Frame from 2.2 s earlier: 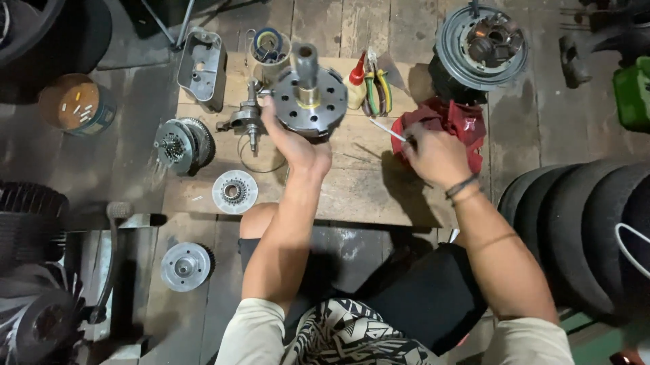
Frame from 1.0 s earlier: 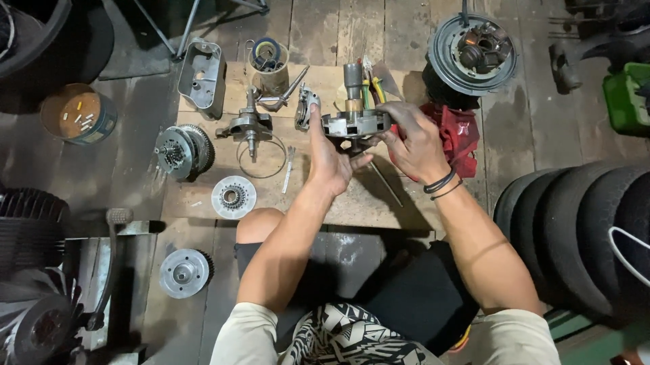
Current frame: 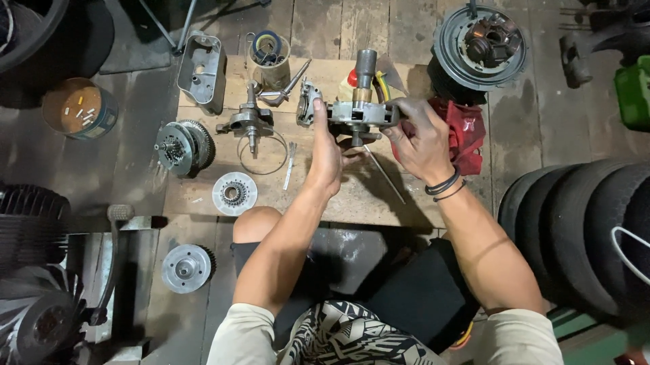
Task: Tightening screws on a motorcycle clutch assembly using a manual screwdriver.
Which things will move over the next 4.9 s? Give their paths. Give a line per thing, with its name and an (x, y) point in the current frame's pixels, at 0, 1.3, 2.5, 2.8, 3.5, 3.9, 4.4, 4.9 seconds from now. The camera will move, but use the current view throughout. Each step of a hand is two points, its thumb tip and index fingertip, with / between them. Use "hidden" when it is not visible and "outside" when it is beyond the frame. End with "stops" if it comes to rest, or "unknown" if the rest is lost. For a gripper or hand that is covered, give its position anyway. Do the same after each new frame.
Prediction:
round metal clutch assembly with shaft: (362, 114) (379, 110) (349, 127) (337, 125) (329, 123) (353, 121) (367, 132) (371, 135)
long thin metal screwdriver: (383, 173) (383, 173) (383, 173) (388, 178) (414, 152) (433, 153) (422, 161) (426, 163)
left hand: (313, 99)/(329, 112) outside/(378, 345) (317, 125)/(336, 84) (305, 125)/(328, 99) (299, 120)/(314, 103) (324, 114)/(343, 98) (343, 118)/(358, 111) (349, 118)/(365, 114)
right hand: (385, 126)/(392, 101) (402, 130)/(413, 107) (392, 134)/(396, 131) (382, 172)/(385, 164) (434, 165)/(428, 159) (449, 163)/(444, 159) (427, 168)/(421, 165) (435, 168)/(427, 166)

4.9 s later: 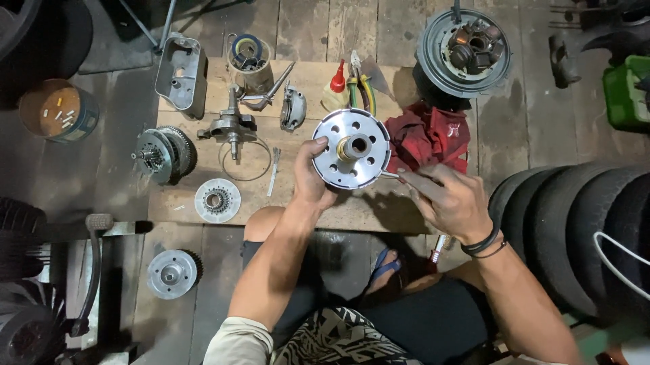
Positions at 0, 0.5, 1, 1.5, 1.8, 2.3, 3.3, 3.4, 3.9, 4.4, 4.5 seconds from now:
round metal clutch assembly with shaft: (350, 149) (339, 141) (338, 143) (327, 141) (332, 158) (334, 160) (366, 138) (362, 140) (322, 128) (334, 139) (333, 137)
long thin metal screwdriver: (404, 179) (397, 173) (400, 175) (418, 162) (416, 173) (402, 182) (405, 174) (399, 173) (377, 178) (371, 191) (371, 189)
left hand: (327, 132)/(345, 126) (314, 141)/(326, 123) (310, 141)/(327, 123) (293, 133)/(314, 117) (296, 135)/(320, 128) (303, 138)/(318, 138) (332, 167)/(342, 128) (324, 162)/(349, 127) (275, 145)/(326, 107) (275, 151)/(337, 126) (277, 150)/(335, 124)
right hand: (415, 182)/(408, 179) (406, 178)/(397, 172) (411, 179)/(407, 176) (436, 176)/(430, 167) (436, 181)/(428, 175) (412, 188)/(408, 184) (410, 181)/(402, 169) (405, 181)/(398, 170) (404, 191)/(399, 184) (390, 200)/(389, 193) (391, 197)/(386, 189)

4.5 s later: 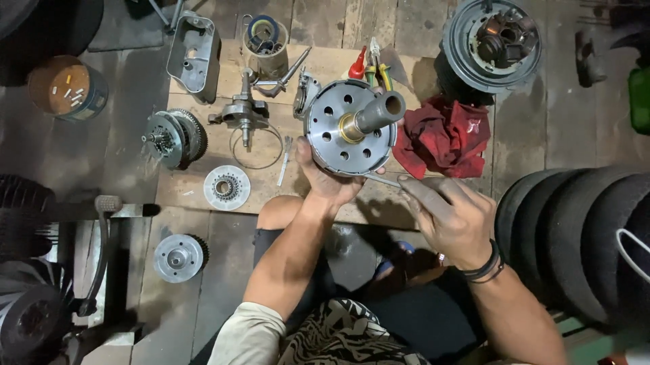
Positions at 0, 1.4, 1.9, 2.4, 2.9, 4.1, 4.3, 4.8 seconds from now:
round metal clutch assembly with shaft: (350, 127) (329, 120) (321, 127) (331, 148) (337, 140) (380, 162) (376, 162) (371, 170)
long thin metal screwdriver: (392, 184) (397, 175) (414, 150) (396, 167) (398, 165) (419, 208) stops
left hand: (292, 138)/(352, 113) (277, 121)/(337, 94) (271, 123)/(334, 90) (267, 132)/(325, 102) (280, 128)/(338, 111) (363, 140)/(368, 141) (360, 132)/(366, 146) (349, 151)/(354, 157)
right hand: (409, 193)/(404, 184) (423, 184)/(416, 177) (427, 163)/(426, 153) (401, 172)/(407, 166) (407, 173)/(411, 165) (407, 169)/(425, 167) (407, 170)/(418, 169) (399, 165)/(409, 177)

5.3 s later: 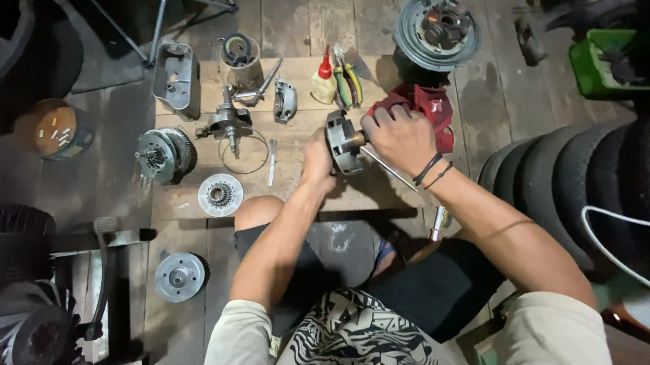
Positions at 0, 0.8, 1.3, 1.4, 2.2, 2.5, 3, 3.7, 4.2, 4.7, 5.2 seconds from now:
round metal clutch assembly with shaft: (344, 143) (344, 148) (357, 146) (339, 137) (370, 132) (372, 131) (362, 132) (362, 142) (358, 143) (352, 141) (357, 144)
red cloth rag: (416, 109) (416, 109) (416, 109) (416, 109) (423, 121) (421, 121) (393, 128) (391, 160) (390, 166) (390, 174) (399, 176)
left hand: (328, 127)/(342, 129) (328, 125)/(342, 133) (336, 137)/(338, 138) (315, 120)/(325, 127) (347, 110)/(352, 124) (351, 109)/(356, 124) (341, 109)/(349, 124) (344, 119)/(351, 131) (338, 118)/(345, 134) (336, 119)/(344, 133) (340, 120)/(349, 130)
right hand: (379, 122)/(382, 133) (377, 129)/(382, 137) (379, 150)/(385, 124) (403, 101)/(407, 87) (453, 92)/(444, 94) (408, 146)/(398, 119) (390, 117)/(395, 125) (385, 147)/(390, 137) (389, 135)/(390, 136) (384, 143)/(388, 136) (390, 146)/(395, 140)

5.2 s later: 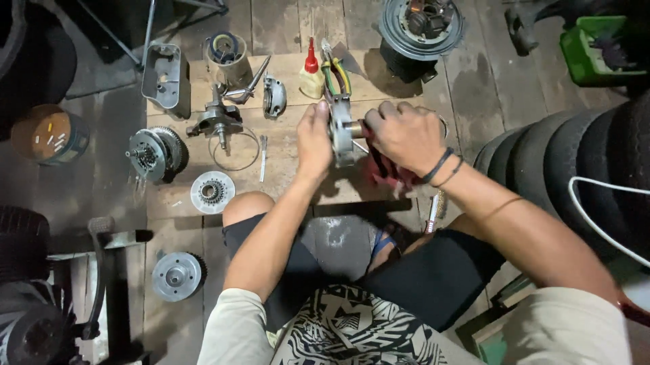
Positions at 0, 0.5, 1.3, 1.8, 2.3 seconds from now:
round metal clutch assembly with shaft: (343, 132) (349, 134) (343, 136) (350, 148) (309, 131)
red cloth rag: (387, 162) (391, 172) (367, 157) (394, 178) (396, 107)
left hand: (324, 108)/(334, 118) (333, 115)/(338, 132) (317, 113)/(326, 129) (334, 132)/(335, 133) (273, 115)/(294, 112)
right hand: (376, 132)/(381, 127) (379, 139)/(390, 138) (367, 136)/(372, 128) (368, 163)/(382, 136) (412, 49)/(429, 54)

